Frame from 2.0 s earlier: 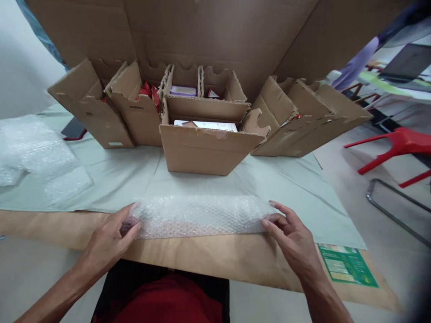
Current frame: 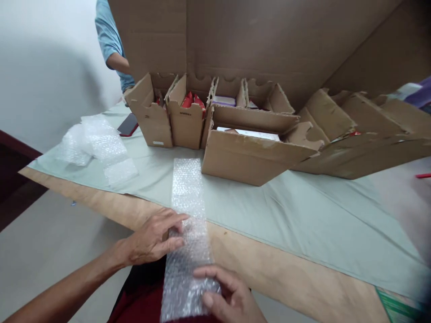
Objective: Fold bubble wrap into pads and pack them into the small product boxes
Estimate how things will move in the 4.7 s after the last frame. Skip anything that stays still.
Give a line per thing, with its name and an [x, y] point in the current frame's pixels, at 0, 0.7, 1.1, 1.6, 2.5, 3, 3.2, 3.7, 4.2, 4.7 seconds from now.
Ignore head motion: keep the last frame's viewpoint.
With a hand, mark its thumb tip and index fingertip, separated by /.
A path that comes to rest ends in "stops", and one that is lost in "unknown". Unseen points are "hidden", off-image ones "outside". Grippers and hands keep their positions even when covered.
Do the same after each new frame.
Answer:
bubble wrap sheet: [188, 238] [181, 191] [182, 192] [184, 197] [191, 206] [210, 241] [217, 238] [331, 120] [295, 135] [292, 143]
left hand: [180, 238]/[191, 219] [171, 219]/[179, 214] [174, 226]/[180, 219] [175, 210]/[178, 202] [172, 218]/[173, 203] [197, 244]/[208, 237] [204, 242]/[216, 236] [220, 144]/[233, 135] [216, 151]/[228, 150] [215, 155]/[228, 154]
right hand: [203, 296]/[194, 279] [196, 203]/[201, 180] [198, 219]/[188, 218] [197, 219]/[192, 209] [197, 209]/[192, 201] [204, 259]/[203, 213] [220, 243]/[217, 236] [343, 118]/[347, 119] [295, 131]/[294, 138] [293, 141]/[289, 146]

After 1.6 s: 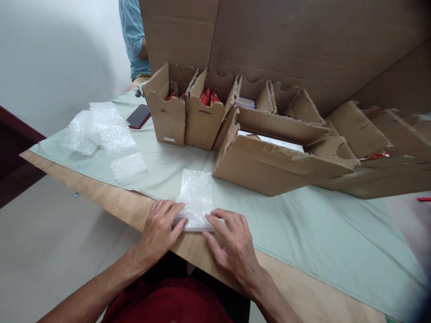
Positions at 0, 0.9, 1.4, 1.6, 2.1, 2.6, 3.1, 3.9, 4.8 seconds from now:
bubble wrap sheet: [195, 202] [204, 213] [225, 256] [232, 253] [383, 138] [330, 149] [322, 157] hidden hidden
small cardboard box with white carton: [275, 160] [275, 160] [275, 160] [275, 160] [275, 163] [268, 163] [269, 164] [272, 167] [260, 162]
left hand: [183, 214]/[187, 206] [182, 224]/[182, 207] [207, 254]/[219, 248] [215, 253]/[229, 248] [244, 150]/[261, 142] [239, 157]/[253, 158] [237, 161]/[252, 162] [270, 173]/[283, 156] [240, 164]/[234, 143]
right hand: [207, 227]/[202, 215] [208, 216]/[204, 207] [217, 275]/[218, 224] [234, 257]/[231, 249] [395, 137]/[398, 138] [327, 144]/[325, 151] [322, 154]/[315, 158] [317, 158]/[308, 158] [298, 187]/[299, 176]

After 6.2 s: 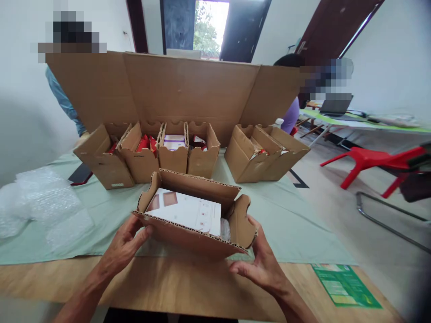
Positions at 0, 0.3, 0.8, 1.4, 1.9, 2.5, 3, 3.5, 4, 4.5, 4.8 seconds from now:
small cardboard box with white carton: [192, 220] [195, 222] [265, 215] [248, 184] [242, 178] [237, 171] [230, 162] [227, 153] [223, 145] stops
small cardboard box with dark red packet: [203, 150] [203, 150] [203, 150] [203, 150] [203, 150] [203, 150] [203, 150] [203, 150] [203, 150] [200, 150] [201, 165]
left hand: [153, 224]/[154, 216] [152, 223]/[155, 212] [190, 230]/[189, 209] [188, 241]/[196, 226] [187, 243]/[196, 229] [187, 243]/[196, 232] [187, 244]/[197, 232] [187, 244]/[197, 232] [187, 245]/[197, 232] [187, 240]/[195, 228] [174, 217]/[175, 202]
right hand: [231, 262]/[241, 210] [229, 273]/[239, 200] [271, 242]/[323, 219] [243, 207]/[295, 192] unknown

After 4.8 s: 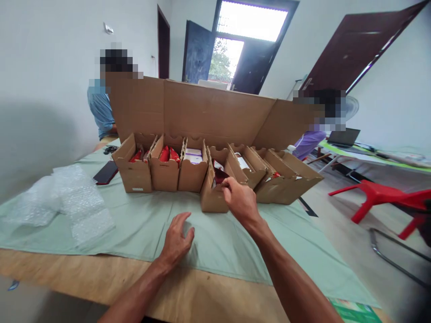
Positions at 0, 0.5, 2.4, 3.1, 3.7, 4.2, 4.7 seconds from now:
small cardboard box with dark red packet: [220, 182] [269, 251] [226, 195] stops
bubble wrap sheet: [82, 202] [82, 202] [136, 217] [203, 255] [219, 258] [217, 264] [221, 266]
left hand: [190, 229]/[191, 215] [194, 245]/[199, 222] [149, 241]/[150, 248] [178, 263]/[195, 250] [199, 260]/[196, 274] [191, 265]/[196, 270] [206, 263]/[209, 275]
right hand: [226, 189]/[223, 186] outside/[348, 282] [241, 250]/[238, 238] [246, 261]/[242, 264] [268, 255]/[261, 252] [269, 255]/[263, 253] [270, 251]/[270, 252]

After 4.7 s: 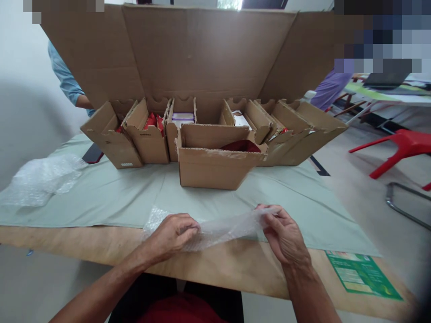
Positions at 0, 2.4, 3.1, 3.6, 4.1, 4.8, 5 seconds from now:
bubble wrap sheet: [212, 229] [200, 229] [201, 231] [206, 233] [202, 237] [185, 241] [180, 251]
left hand: [195, 227]/[199, 237] [180, 244]/[194, 233] [167, 269]/[176, 242] [147, 245]/[149, 244] [153, 224]/[147, 214] [162, 195]/[162, 178] [175, 259]/[186, 241]
right hand: [265, 213]/[267, 213] [238, 229]/[234, 220] [277, 272]/[256, 251] [280, 256]/[277, 257] [253, 239]/[259, 228] [211, 271]/[208, 242] [206, 279]/[199, 280]

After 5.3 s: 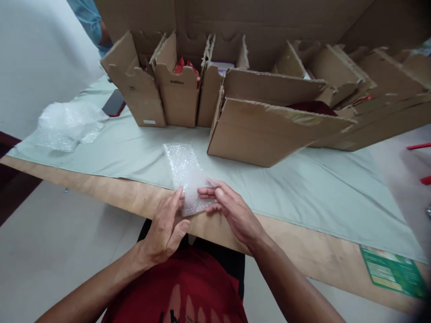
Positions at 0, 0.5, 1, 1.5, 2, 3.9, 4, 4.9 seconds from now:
small cardboard box with dark red packet: [269, 121] [269, 121] [269, 121] [269, 121] [269, 121] [280, 117] stops
bubble wrap sheet: [189, 179] [181, 179] [182, 191] [183, 195] [188, 203] hidden [378, 99] hidden
left hand: [184, 216]/[182, 185] [182, 209]/[187, 207] [187, 227]/[186, 213] [171, 212]/[172, 203] [173, 211]/[175, 204] [230, 137]/[246, 135] [229, 139]/[245, 137] [223, 130]/[215, 95]
right hand: [216, 187]/[204, 180] [206, 199]/[210, 166] [208, 212]/[194, 211] [200, 205]/[198, 192] [197, 210]/[194, 200] unknown

